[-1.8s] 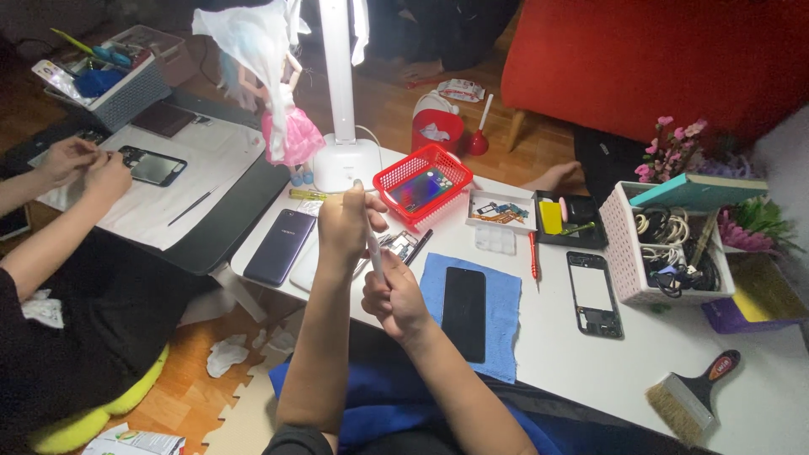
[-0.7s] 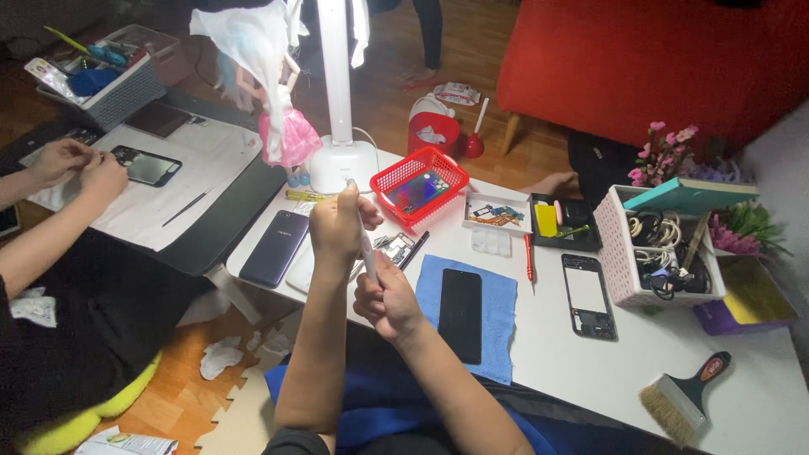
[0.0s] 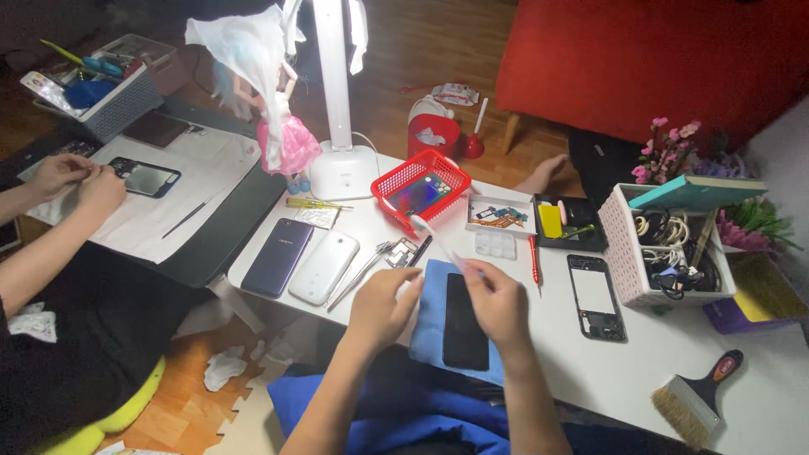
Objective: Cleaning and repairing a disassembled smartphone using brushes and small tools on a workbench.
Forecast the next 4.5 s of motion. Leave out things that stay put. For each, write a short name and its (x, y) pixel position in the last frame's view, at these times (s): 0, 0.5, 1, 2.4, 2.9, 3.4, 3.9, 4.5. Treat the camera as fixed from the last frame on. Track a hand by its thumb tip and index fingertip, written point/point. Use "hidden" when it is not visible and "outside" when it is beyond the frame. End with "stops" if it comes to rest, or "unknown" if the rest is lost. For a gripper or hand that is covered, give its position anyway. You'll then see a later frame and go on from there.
white and pink toothbrush: (445, 248) (497, 286) (504, 295) (544, 274) (500, 266) (474, 246) (468, 251) (480, 253)
black smartphone: (465, 321) (465, 321) (465, 321) (465, 321) (465, 321) (472, 342) stops
left hand: (419, 282)/(422, 271) (434, 308)/(434, 295) (419, 297)/(403, 261) (459, 342)/(461, 303) (494, 378)/(493, 327) (487, 390)/(485, 330) (488, 382)/(483, 330) (489, 382)/(492, 316)
right hand: (466, 267)/(466, 261) (516, 310)/(511, 307) (509, 322)/(507, 314) (538, 313)/(536, 294) (485, 286)/(479, 283) (444, 247)/(466, 271) (438, 252)/(458, 283) (449, 250)/(469, 282)

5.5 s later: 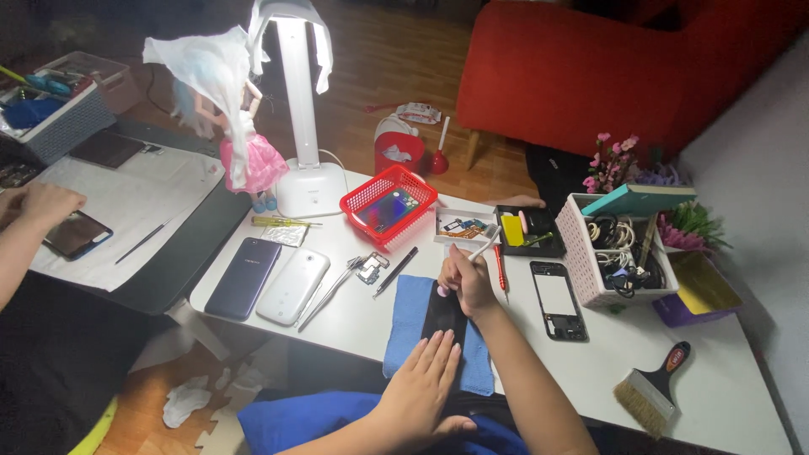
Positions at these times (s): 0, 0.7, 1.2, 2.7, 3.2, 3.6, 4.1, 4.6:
white and pink toothbrush: (474, 257) (487, 256) (471, 248) (478, 399) (480, 307) (427, 327) (430, 315) (470, 311)
black smartphone: (444, 325) (444, 331) (401, 320) (362, 206) (375, 213) (383, 225) (385, 238) (389, 247)
blue cleaning cloth: (437, 336) (437, 339) hidden (457, 352) (465, 364) (446, 352) (430, 343) (434, 331)
left hand: (477, 428)/(458, 348) (398, 292)/(407, 278) (362, 313)/(419, 314) (316, 182)/(364, 160) (329, 186)/(378, 166) (341, 189)/(395, 176) (353, 197)/(408, 192) (350, 214)/(406, 197)
right hand: (450, 247)/(458, 276) (474, 241)/(458, 269) (442, 228)/(434, 270) (480, 387)/(478, 378) (484, 322)/(496, 314) (452, 342)/(435, 311) (437, 307)/(428, 302) (459, 305)/(456, 284)

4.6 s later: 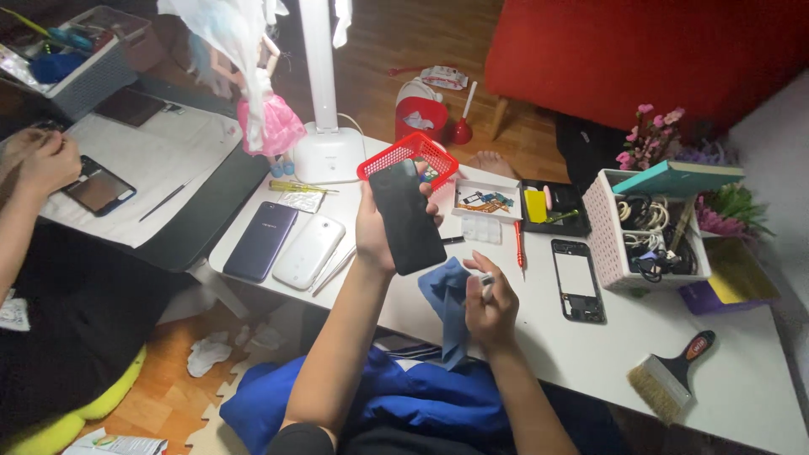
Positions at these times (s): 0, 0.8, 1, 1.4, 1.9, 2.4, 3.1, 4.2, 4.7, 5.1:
white and pink toothbrush: (487, 286) (503, 343) (526, 350) (496, 338) (524, 326) (481, 269) (655, 278) (568, 237) stops
black smartphone: (407, 216) (420, 298) (415, 293) (427, 297) (462, 291) (459, 293) (459, 291) (460, 293) (458, 293) (454, 323)
blue cleaning cloth: (449, 303) (499, 301) (511, 307) (524, 307) (532, 316) stops
black-handled paintbrush: (670, 373) (670, 373) (670, 373) (670, 373) (670, 373) (670, 373) (670, 373) (670, 404) (569, 361) (459, 283)
left hand: (368, 180)/(427, 165) (398, 252)/(439, 261) (393, 247)/(435, 256) (408, 249)/(448, 263) (434, 249)/(485, 259) (438, 252)/(484, 261) (433, 251)/(478, 256) (432, 251)/(477, 260) (430, 251)/(475, 260) (423, 264)/(450, 262)
right hand: (475, 278)/(474, 258) (518, 350)/(511, 326) (542, 357)/(539, 347) (510, 349)/(505, 328) (518, 337)/(536, 336) (493, 288)/(489, 272) (642, 272)/(632, 266) (665, 381)/(702, 405) (564, 371)/(574, 355) (452, 270)/(447, 277)

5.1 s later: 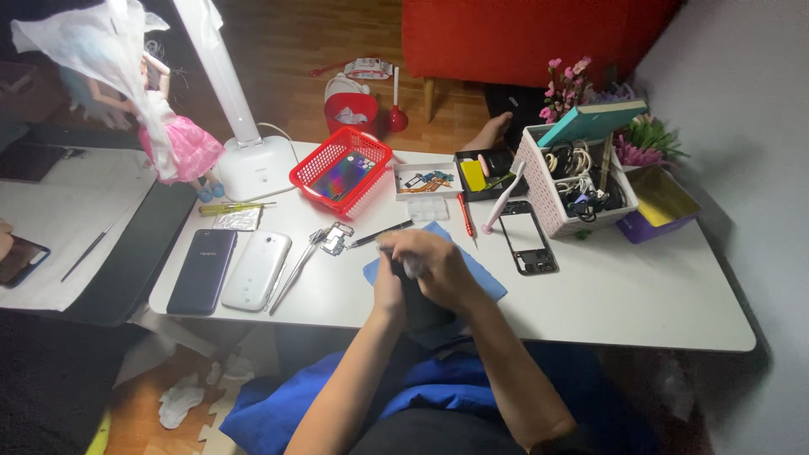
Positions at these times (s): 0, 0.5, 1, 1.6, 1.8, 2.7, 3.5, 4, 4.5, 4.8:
black smartphone: (421, 303) (412, 270) (434, 243) (420, 241) (434, 229) (475, 213) (432, 240) (428, 230) stops
black-handled paintbrush: (407, 263) (438, 302) (449, 258) (508, 280) (522, 277) (522, 286) (530, 271) (414, 267) (389, 289) (415, 248)
left hand: (378, 254)/(404, 246) (375, 247)/(433, 252) (386, 242)/(423, 254) (358, 268)/(373, 236) (378, 277)/(371, 238) (467, 276)/(419, 242) (408, 316)/(395, 260) (407, 324)/(390, 307) (401, 321)/(393, 317) (402, 326)/(397, 313)
right hand: (397, 252)/(393, 259) (436, 309)/(433, 301) (426, 259)/(439, 258) (517, 253)/(492, 256) (550, 270)/(523, 251) (548, 284)/(534, 255) (509, 253)/(504, 243) (392, 270)/(385, 260) (376, 305)/(382, 295) (428, 253)/(422, 244)

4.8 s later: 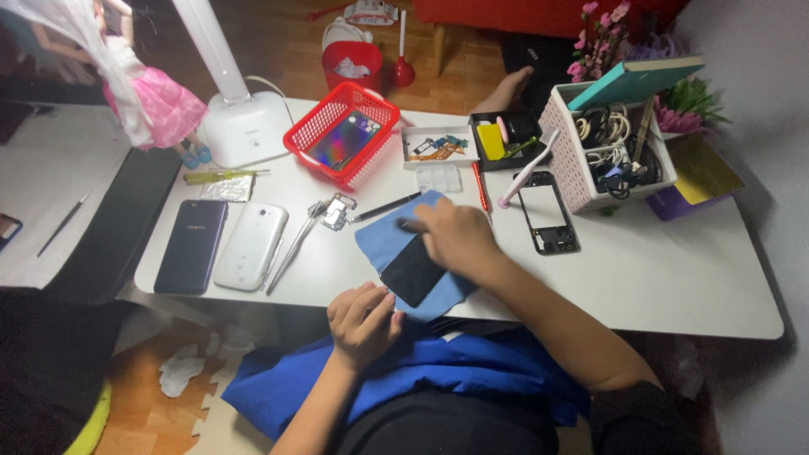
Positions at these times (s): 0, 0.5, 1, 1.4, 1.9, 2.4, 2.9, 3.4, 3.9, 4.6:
black smartphone: (420, 265) (420, 265) (420, 265) (420, 265) (420, 265) (420, 265) (420, 265) (444, 263) (455, 276) (425, 245)
black-handled paintbrush: (417, 227) (396, 283) (403, 239) (401, 256) (425, 253) (422, 273) (465, 290) (477, 288) stops
left hand: (402, 312)/(397, 298) (402, 310)/(397, 297) (400, 311)/(395, 298) (402, 313)/(395, 297) (401, 313)/(395, 297) (400, 311)/(394, 295) (401, 301)/(388, 292) (419, 283)/(392, 242) (411, 285)/(369, 247) (325, 248)/(356, 239)
right hand: (431, 232)/(425, 222) (398, 272)/(400, 276) (411, 240)/(404, 231) (428, 238)/(422, 234) (389, 278)/(386, 286) (407, 264)/(392, 262) (440, 291)/(415, 280) (475, 263)/(436, 281) (464, 263)/(433, 278) (466, 271)/(436, 284)

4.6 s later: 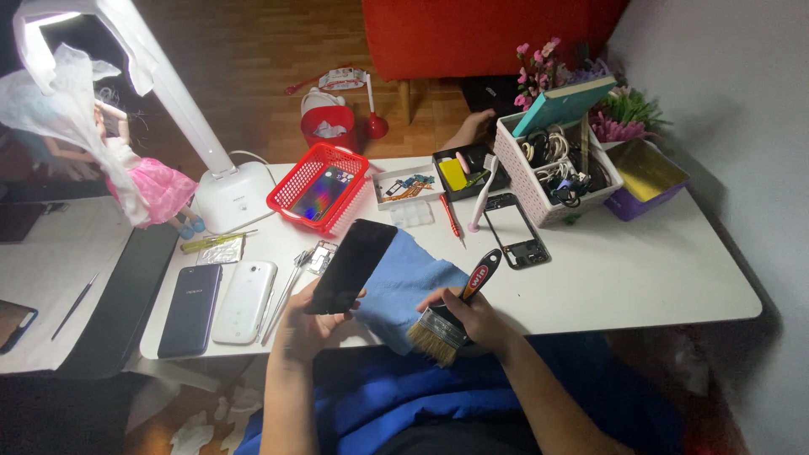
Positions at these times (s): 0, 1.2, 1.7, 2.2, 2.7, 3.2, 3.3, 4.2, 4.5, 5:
black smartphone: (351, 267) (380, 278) (378, 275) (377, 270) (376, 279) (361, 294) (360, 296) (362, 285) (344, 298) (182, 335)
black-handled paintbrush: (454, 312) (450, 313) (468, 298) (481, 276) (484, 284) (582, 306) (623, 303) (616, 257) (617, 251) (599, 255)
left hand: (308, 294)/(338, 283) (364, 316)/(378, 287) (362, 316)/(378, 292) (359, 312)/(378, 292) (358, 313)/(377, 293) (356, 312)/(377, 296) (356, 312)/(377, 296) (338, 307)/(363, 291) (334, 329)/(357, 303) (251, 361)/(226, 337)
right hand: (441, 296)/(417, 314) (444, 296)/(420, 305) (476, 273)/(451, 283) (498, 259)/(467, 239) (467, 282)/(469, 244) (563, 281)/(565, 269) (608, 274)/(609, 264) (618, 267)/(640, 236) (634, 257)/(647, 235) unknown

